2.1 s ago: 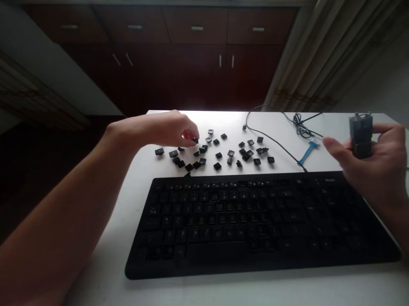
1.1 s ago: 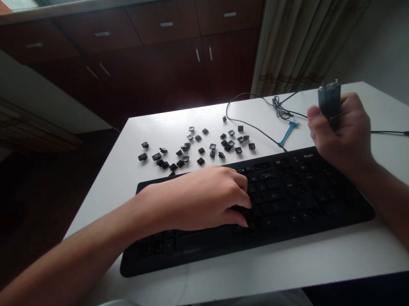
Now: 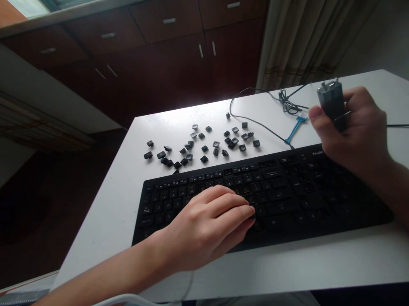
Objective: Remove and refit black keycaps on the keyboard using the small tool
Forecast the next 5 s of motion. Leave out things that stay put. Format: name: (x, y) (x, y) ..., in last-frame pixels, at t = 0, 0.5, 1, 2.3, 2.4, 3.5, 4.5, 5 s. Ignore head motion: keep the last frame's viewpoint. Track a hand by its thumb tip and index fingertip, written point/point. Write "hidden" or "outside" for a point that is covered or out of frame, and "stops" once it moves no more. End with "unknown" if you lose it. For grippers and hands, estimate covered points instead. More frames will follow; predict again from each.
dark gray keycap puller with wire loops: (333, 104) (332, 105) (332, 123) (301, 279) (302, 279) hidden (351, 172) (355, 151)
left hand: (246, 223)/(260, 214) (247, 225)/(260, 210) (176, 240)/(179, 214) (183, 237)/(180, 219) (182, 237)/(180, 220) (256, 222)/(260, 223) (249, 219)/(258, 209) (247, 216)/(256, 205)
right hand: (312, 115)/(324, 110) (311, 115)/(323, 110) (302, 126)/(321, 133) (281, 230)/(270, 213) (282, 231)/(270, 214) unknown

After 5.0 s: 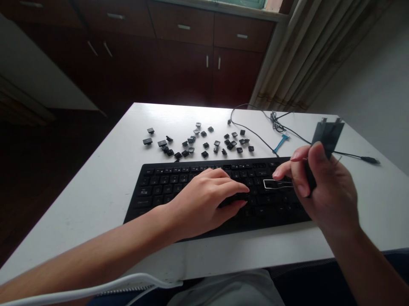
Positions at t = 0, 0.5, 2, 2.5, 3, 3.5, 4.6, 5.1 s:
dark gray keycap puller with wire loops: (321, 151) (321, 158) (288, 170) (303, 164) (279, 168) (290, 156) (293, 158) (283, 160)
left hand: (244, 201)/(251, 193) (244, 202)/(249, 198) (244, 204)/(248, 202) (245, 205)/(251, 200) (244, 205)/(250, 203) (245, 206)/(251, 200) (244, 205)/(249, 202) (245, 209)/(244, 205)
right hand: (314, 151)/(293, 159) (294, 152)/(306, 185) (257, 175)/(281, 195) (269, 161)/(290, 190) (246, 172)/(268, 198) (258, 159)/(278, 185) (259, 161)/(280, 187) (248, 168)/(270, 192)

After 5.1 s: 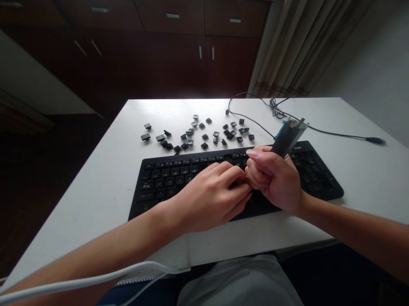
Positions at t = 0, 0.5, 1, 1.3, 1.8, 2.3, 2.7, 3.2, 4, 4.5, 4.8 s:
dark gray keycap puller with wire loops: (286, 142) (282, 144) (298, 144) (307, 149) (315, 150) (317, 146) (351, 95) (280, 112) (268, 129) (278, 126) (279, 126)
left hand: (249, 196)/(248, 192) (251, 219)/(254, 212) (252, 202)/(256, 198) (253, 196)/(247, 198) (260, 192)/(244, 194) (259, 192)/(246, 192) (249, 158)/(232, 165) (267, 134)/(254, 129) (252, 181)/(247, 170) (257, 189)/(259, 180) (253, 186)/(262, 179)
right hand: (249, 153)/(274, 176) (245, 160)/(273, 179) (263, 155)/(285, 171) (266, 157)/(289, 175) (274, 156)/(291, 177) (277, 152)/(294, 172) (302, 103)/(314, 129) (264, 135)/(264, 136) (262, 135)/(268, 140) (270, 133)/(276, 137) (271, 132)/(275, 136)

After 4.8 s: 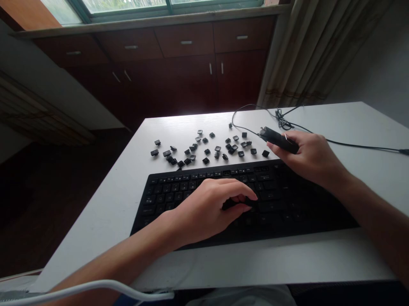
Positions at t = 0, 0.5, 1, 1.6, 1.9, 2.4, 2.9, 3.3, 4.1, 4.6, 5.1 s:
dark gray keycap puller with wire loops: (280, 141) (281, 140) (281, 139) (345, 114) (316, 117) (300, 128) (323, 111) (326, 111) (303, 144) (305, 215) (324, 180)
left hand: (248, 208)/(258, 201) (248, 212)/(261, 213) (251, 215)/(258, 214) (252, 216)/(261, 215) (249, 217)/(263, 213) (249, 215)/(263, 212) (249, 217)/(259, 215) (250, 216)/(258, 213) (244, 216)/(247, 204) (195, 186)/(199, 185) (192, 186)/(195, 186)
right hand: (271, 147)/(277, 151) (273, 146)/(284, 154) (273, 146)/(285, 154) (314, 105)/(323, 136) (290, 121)/(302, 140) (284, 134)/(292, 144) (307, 111)/(312, 137) (309, 105)/(309, 121) (304, 112)/(310, 138) (262, 179)/(291, 230) (267, 160)/(301, 212)

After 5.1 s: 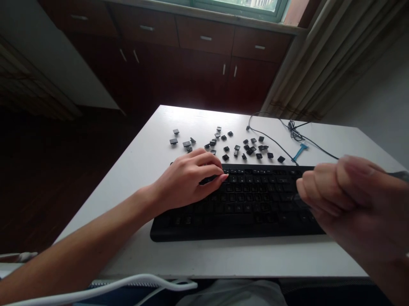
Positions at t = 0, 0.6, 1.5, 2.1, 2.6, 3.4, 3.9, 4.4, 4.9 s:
dark gray keycap puller with wire loops: (393, 179) (286, 202) (286, 138) (284, 131) (281, 139) (275, 142) (274, 141) (261, 128) (253, 122)
left hand: (223, 178)/(223, 179) (225, 163)/(225, 164) (222, 166)/(227, 161) (220, 168)/(230, 163) (217, 168)/(226, 164) (204, 145)/(204, 143) (199, 141)/(196, 140) (196, 140)/(192, 141) (196, 138)/(195, 140)
right hand: (333, 160)/(356, 206) (271, 207)/(288, 203) (278, 141)/(271, 137) (275, 135)/(266, 131) (271, 144)/(266, 144) (266, 146)/(259, 144) (266, 146)/(257, 140) (255, 131)/(252, 122) (242, 127)/(242, 126)

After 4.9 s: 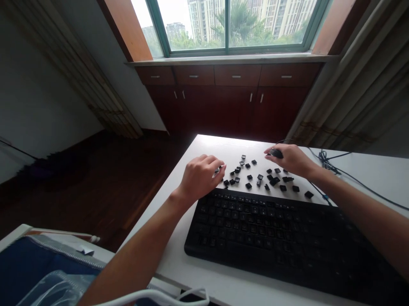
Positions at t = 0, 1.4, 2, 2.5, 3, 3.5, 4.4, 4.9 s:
dark gray keycap puller with wire loops: (277, 153) (381, 197) (355, 201) (356, 202) (355, 202) (353, 203) (326, 180) (320, 180)
left hand: (224, 168)/(223, 168) (221, 169)/(226, 163) (225, 175)/(232, 170) (237, 178)/(240, 176) (283, 209)/(284, 203) (287, 236)/(283, 207) (249, 178)/(237, 178) (240, 171)/(239, 170)
right hand: (265, 158)/(265, 156) (349, 193)/(345, 186) (336, 198)/(330, 194) (335, 198)/(330, 194) (335, 200)/(329, 195) (336, 199)/(329, 196) (308, 182)/(305, 180) (303, 182)/(302, 180)

